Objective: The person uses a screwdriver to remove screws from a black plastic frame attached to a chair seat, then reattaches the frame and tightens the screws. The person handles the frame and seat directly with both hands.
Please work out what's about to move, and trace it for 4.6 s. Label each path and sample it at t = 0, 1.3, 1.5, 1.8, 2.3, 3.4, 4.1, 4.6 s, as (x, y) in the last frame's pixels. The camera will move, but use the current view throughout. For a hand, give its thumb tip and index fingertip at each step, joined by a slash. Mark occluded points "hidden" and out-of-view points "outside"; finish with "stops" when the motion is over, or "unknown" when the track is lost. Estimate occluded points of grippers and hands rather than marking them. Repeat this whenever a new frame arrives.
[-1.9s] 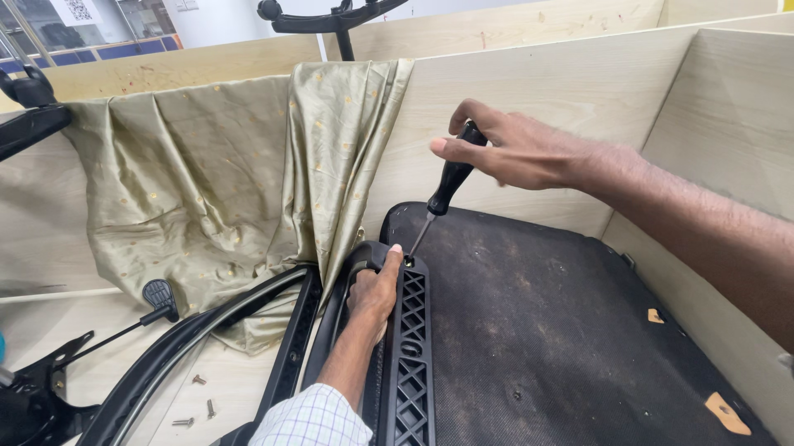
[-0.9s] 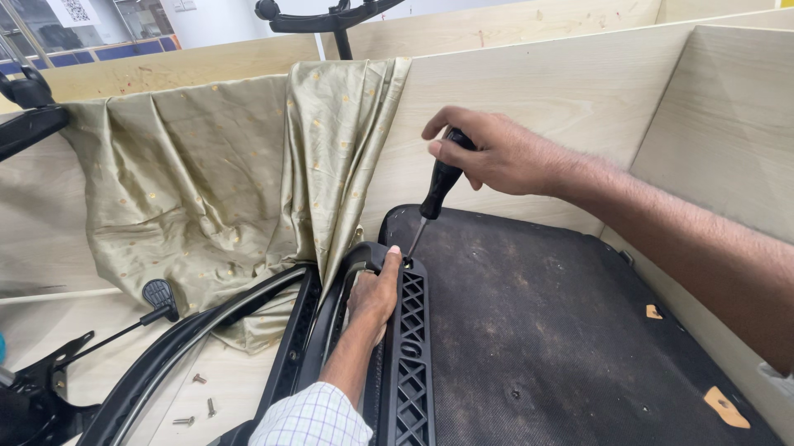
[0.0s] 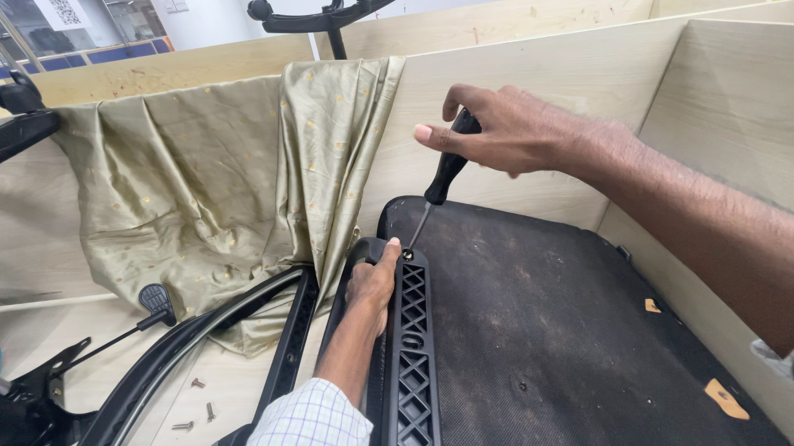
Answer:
right hand: (445, 136)/(465, 121) (441, 125)/(463, 130) (451, 137)/(458, 129) (444, 145)/(459, 130) (455, 128)/(463, 132) (428, 145)/(439, 140) (431, 159)/(421, 139) (441, 145)/(449, 138)

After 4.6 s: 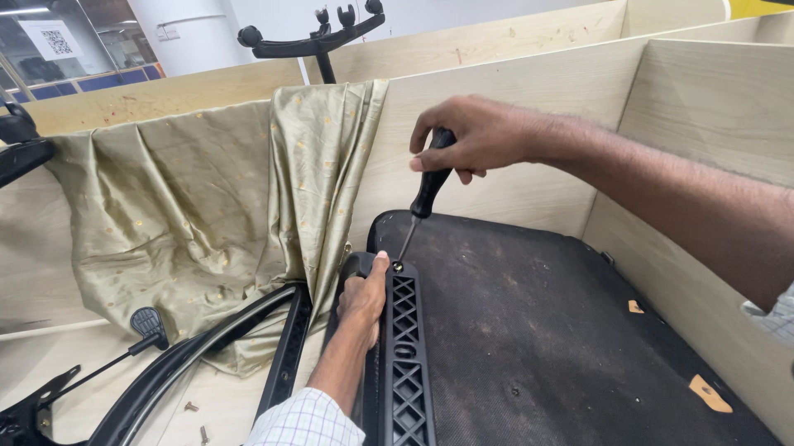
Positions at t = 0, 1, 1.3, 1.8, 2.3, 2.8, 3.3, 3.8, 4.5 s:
black-handled screwdriver: (424, 201) (437, 205) (426, 203) (428, 203) (473, 163) (480, 210) (485, 249) (489, 283) (492, 278)
left hand: (383, 258)/(372, 287) (419, 287)/(385, 292) (417, 285)/(390, 294) (417, 287)/(395, 297) (414, 287)/(392, 295) (419, 289)/(397, 298) (415, 291)/(402, 307) (414, 293)/(403, 310) (418, 291)/(400, 303)
right hand: (423, 163)/(430, 156) (436, 154)/(461, 155) (439, 188)/(409, 155) (438, 185)/(408, 134) (472, 109)/(454, 94) (401, 269)/(406, 267) (404, 269)/(407, 268) (400, 281)/(407, 272) (410, 273)/(413, 269)

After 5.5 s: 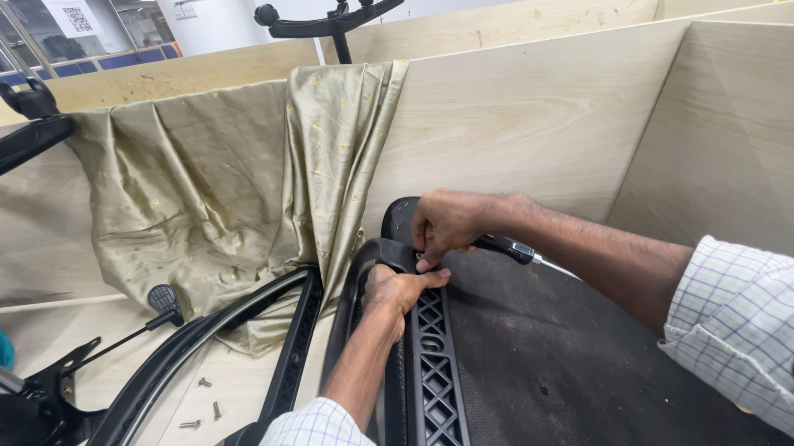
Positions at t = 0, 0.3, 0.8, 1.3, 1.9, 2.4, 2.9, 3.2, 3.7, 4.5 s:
black-handled screwdriver: (521, 253) (512, 260) (509, 263) (513, 265) (509, 274) (508, 273) (513, 278) stops
right hand: (425, 269)/(434, 251) (413, 264)/(429, 257) (419, 261)/(425, 256) (421, 259)/(432, 252) (425, 262)/(422, 253) (424, 261)/(423, 252) (426, 261)/(421, 252) (413, 259)/(423, 253) stops

